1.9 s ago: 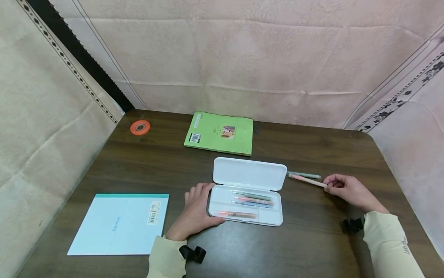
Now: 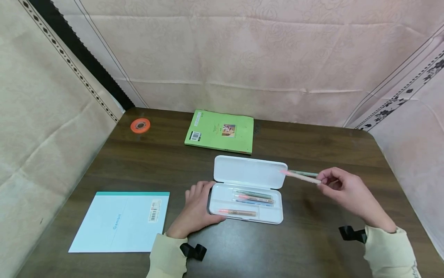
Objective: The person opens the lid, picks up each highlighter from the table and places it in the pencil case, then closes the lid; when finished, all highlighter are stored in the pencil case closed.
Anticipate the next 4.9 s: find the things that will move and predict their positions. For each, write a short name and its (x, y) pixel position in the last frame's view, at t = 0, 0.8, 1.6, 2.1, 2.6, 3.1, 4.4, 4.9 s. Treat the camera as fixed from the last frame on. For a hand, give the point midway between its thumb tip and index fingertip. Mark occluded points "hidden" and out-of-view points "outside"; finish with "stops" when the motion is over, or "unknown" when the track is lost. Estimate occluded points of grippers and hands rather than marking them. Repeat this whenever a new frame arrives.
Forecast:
pink highlighter: (302, 177) (258, 191) (240, 206) (238, 209) stops
right hand: (316, 184) (276, 197) (257, 206) (264, 197) (286, 183) (309, 177) (315, 179) (317, 181)

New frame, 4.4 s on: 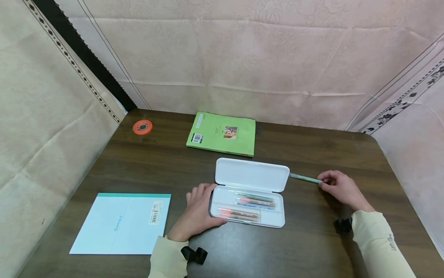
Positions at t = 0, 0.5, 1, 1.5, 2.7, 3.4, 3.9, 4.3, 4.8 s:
green highlighter: (307, 178) (307, 178) (312, 175) (315, 172) (261, 199) (256, 194) stops
right hand: (317, 182) (319, 184) (326, 184) (331, 182) (276, 203) (281, 192) (287, 174) (287, 171) (288, 175)

